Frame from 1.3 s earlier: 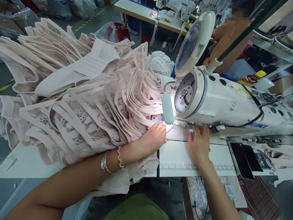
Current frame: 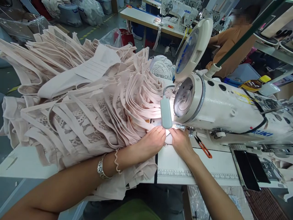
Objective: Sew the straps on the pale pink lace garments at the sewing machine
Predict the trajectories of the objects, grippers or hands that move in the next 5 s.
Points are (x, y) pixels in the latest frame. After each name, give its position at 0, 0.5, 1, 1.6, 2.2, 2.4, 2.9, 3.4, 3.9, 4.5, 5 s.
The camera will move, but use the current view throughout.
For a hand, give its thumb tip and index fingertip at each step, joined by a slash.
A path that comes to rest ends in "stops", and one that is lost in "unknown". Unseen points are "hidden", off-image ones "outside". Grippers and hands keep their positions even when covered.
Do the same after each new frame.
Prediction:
orange-handled thread snips: (203, 147) (203, 147) (203, 147) (203, 147) (203, 147) (203, 147) (203, 147) (203, 147) (201, 143) (173, 132) (184, 130)
pale pink lace garment: (94, 147) (94, 145) (95, 145) (95, 144) (96, 145) (96, 145) (93, 142) (93, 140) (93, 140) (94, 139) (94, 138)
left hand: (165, 141)/(164, 136) (164, 137)/(163, 137) (163, 136)/(164, 135) (163, 136)/(164, 134) (163, 137)/(163, 135) (163, 137)/(163, 135) (157, 131)/(156, 136) (161, 136)/(159, 133) (161, 137)/(159, 133) stops
right hand: (175, 134)/(166, 129) (173, 133)/(167, 131) (171, 134)/(166, 130) (172, 134)/(166, 131) (172, 134)/(166, 130) (172, 134)/(166, 130) (174, 134)/(164, 131) (172, 132)/(165, 131) (202, 142)/(200, 144) (170, 128)/(170, 131) (181, 130)/(181, 129)

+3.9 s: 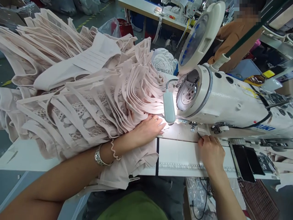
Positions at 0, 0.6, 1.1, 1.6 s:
orange-handled thread snips: (201, 138) (174, 127) (185, 125) (197, 134)
right hand: (203, 137)/(200, 138) (171, 124)/(171, 126) (182, 125)/(182, 125) (174, 127)/(166, 122)

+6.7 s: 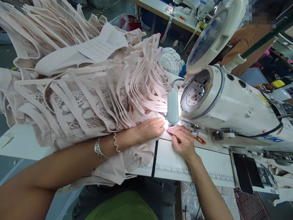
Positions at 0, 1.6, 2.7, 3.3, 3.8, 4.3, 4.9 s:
pale pink lace garment: (94, 127) (94, 126) (104, 127) (103, 123) (98, 123) stops
left hand: (160, 126)/(158, 132) (160, 122)/(162, 126) (158, 118)/(160, 118) (161, 118)/(167, 112) (160, 118)/(167, 117) stops
right hand: (174, 134)/(166, 131) (176, 133)/(165, 125) (175, 126)/(171, 123) (175, 128)/(168, 121) (176, 130)/(168, 122) (175, 129)/(168, 123) (174, 128)/(167, 122)

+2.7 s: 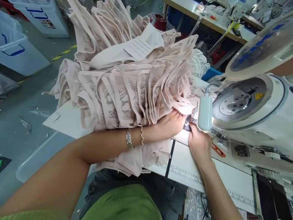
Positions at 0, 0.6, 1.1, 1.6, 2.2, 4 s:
pale pink lace garment: (126, 119) (126, 116) (123, 115) (121, 115) (121, 115) (127, 102)
left hand: (179, 120)/(180, 121) (181, 121)/(188, 116) (180, 120)/(186, 121) (179, 120)/(185, 121) (179, 121)/(184, 120) (178, 109)/(180, 106)

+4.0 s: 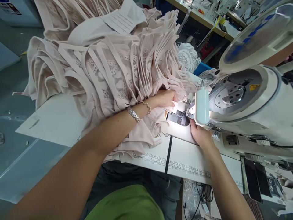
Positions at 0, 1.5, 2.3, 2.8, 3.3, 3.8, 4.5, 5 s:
orange-handled thread snips: hidden (184, 121) (189, 127) (184, 124) (191, 129) (186, 128) (213, 148) (223, 160)
pale pink lace garment: (119, 101) (116, 100) (116, 101) (118, 100) (118, 100) (118, 100) (124, 96) (121, 91)
pale pink lace garment: hidden hidden hidden hidden hidden hidden (137, 141) (113, 117)
left hand: (173, 105)/(174, 102) (176, 118)/(173, 120) (176, 118)/(174, 120) (177, 119)/(176, 122) (178, 117)/(176, 118) (180, 105)/(178, 112) (179, 100)/(181, 100) (166, 125)/(164, 122)

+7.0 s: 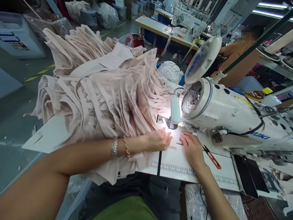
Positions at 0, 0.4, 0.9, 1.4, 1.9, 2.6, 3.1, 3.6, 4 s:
pale pink lace garment: (112, 131) (110, 131) (103, 134) stops
left hand: (167, 138)/(169, 136) (162, 133)/(162, 133) (160, 138)/(164, 136) (161, 130)/(166, 129) (162, 137)/(170, 134) (162, 132)/(162, 136) (167, 136)/(170, 134) (167, 134)/(169, 133) (165, 132)/(167, 132)
right hand: (181, 137)/(178, 135) (182, 135)/(181, 135) (177, 134)/(173, 136) (172, 130)/(171, 131) (174, 132)/(171, 134) (170, 135)/(167, 129) (178, 132)/(169, 125) stops

